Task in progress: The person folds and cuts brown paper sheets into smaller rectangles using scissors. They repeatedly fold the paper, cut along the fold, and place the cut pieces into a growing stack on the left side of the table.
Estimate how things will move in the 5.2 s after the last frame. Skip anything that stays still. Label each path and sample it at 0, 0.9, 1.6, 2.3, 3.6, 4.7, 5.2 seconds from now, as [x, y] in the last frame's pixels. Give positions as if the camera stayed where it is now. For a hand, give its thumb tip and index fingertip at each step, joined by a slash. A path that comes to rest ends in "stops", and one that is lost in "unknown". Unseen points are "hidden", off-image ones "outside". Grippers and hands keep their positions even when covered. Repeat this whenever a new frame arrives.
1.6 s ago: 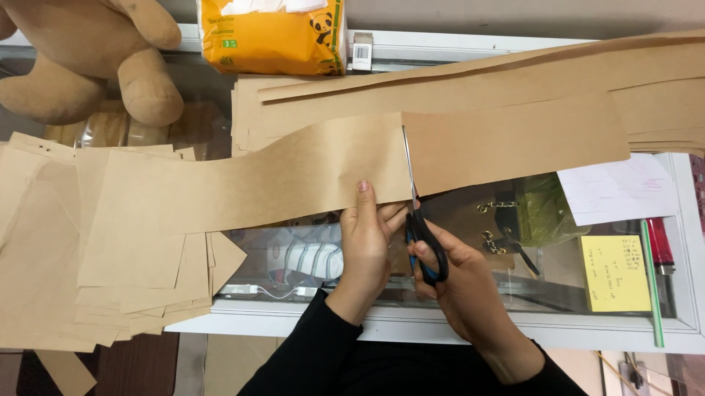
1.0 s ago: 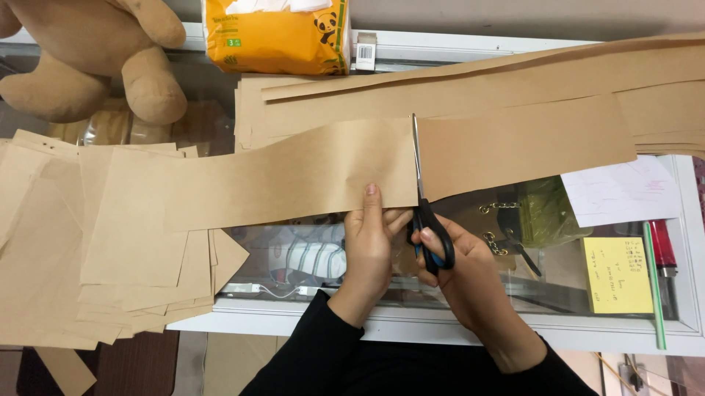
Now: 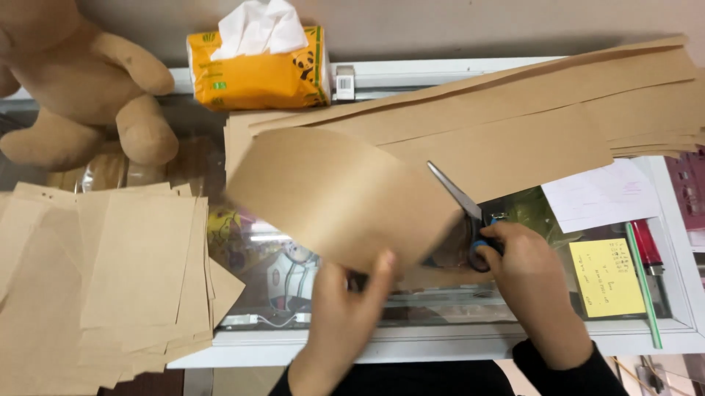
creased brown paper strip: [344, 200] [397, 285] [396, 267] [423, 302] [368, 255] [372, 253] [366, 246]
left hand: [386, 259]/[373, 245] [319, 238]/[336, 204] [370, 245]/[359, 214] [409, 268]/[418, 252] [330, 233]/[325, 215] [361, 246]/[314, 212] [357, 250]/[317, 213]
right hand: [486, 251]/[482, 236] [462, 312]/[456, 322] [423, 292]/[423, 305] [436, 250]/[429, 242] [421, 241]/[420, 239] [422, 240]/[420, 238] [345, 260]/[356, 215]

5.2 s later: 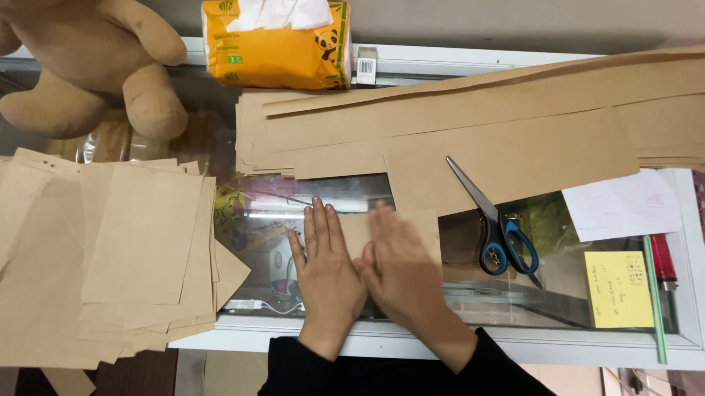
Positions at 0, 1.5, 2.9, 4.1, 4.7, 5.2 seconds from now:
black and blue scissors: [493, 218] [494, 227] [543, 223] [441, 309] [436, 278] [435, 278]
creased brown paper strip: [377, 244] [379, 268] [428, 276] [394, 181] [377, 192] [376, 192]
left hand: [366, 247]/[328, 206] [362, 272]/[344, 225] [377, 257]/[370, 260] [371, 211]/[379, 207] [386, 226]/[393, 223] [385, 225]/[391, 220]
right hand: [355, 259]/[369, 212] [487, 256]/[486, 238] [543, 266]/[555, 228] [460, 366]/[440, 312] [451, 328]/[429, 281] [451, 329]/[428, 282]

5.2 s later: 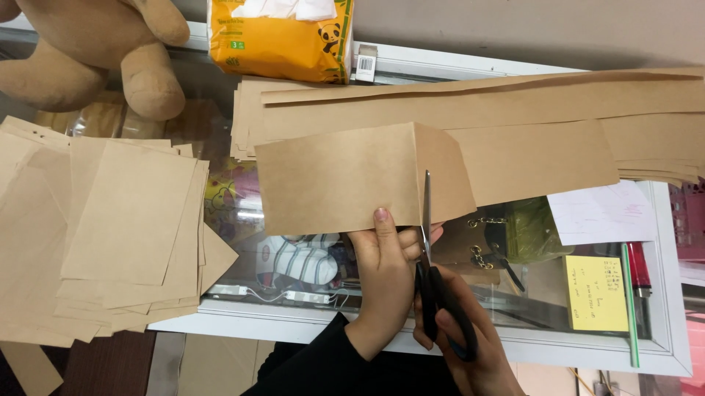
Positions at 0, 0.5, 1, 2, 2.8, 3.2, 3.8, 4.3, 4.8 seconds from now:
black and blue scissors: [427, 267] [427, 266] [425, 266] [424, 262] [418, 261] [415, 261] [419, 249] [418, 248] [422, 240]
left hand: [382, 210]/[387, 208] [381, 211]/[389, 211] [380, 211]/[390, 215] [375, 210]/[380, 202] [369, 208]/[379, 208] [388, 205]/[414, 214] [399, 214]/[426, 239] [400, 214]/[419, 224] [402, 218]/[437, 239]
right hand: [441, 313]/[420, 270] [440, 311]/[420, 269] [441, 313]/[419, 270] [434, 308]/[423, 269] [422, 310]/[420, 269] [420, 312]/[419, 271] [423, 294]/[414, 263] [418, 294]/[410, 261] [425, 285]/[416, 265]

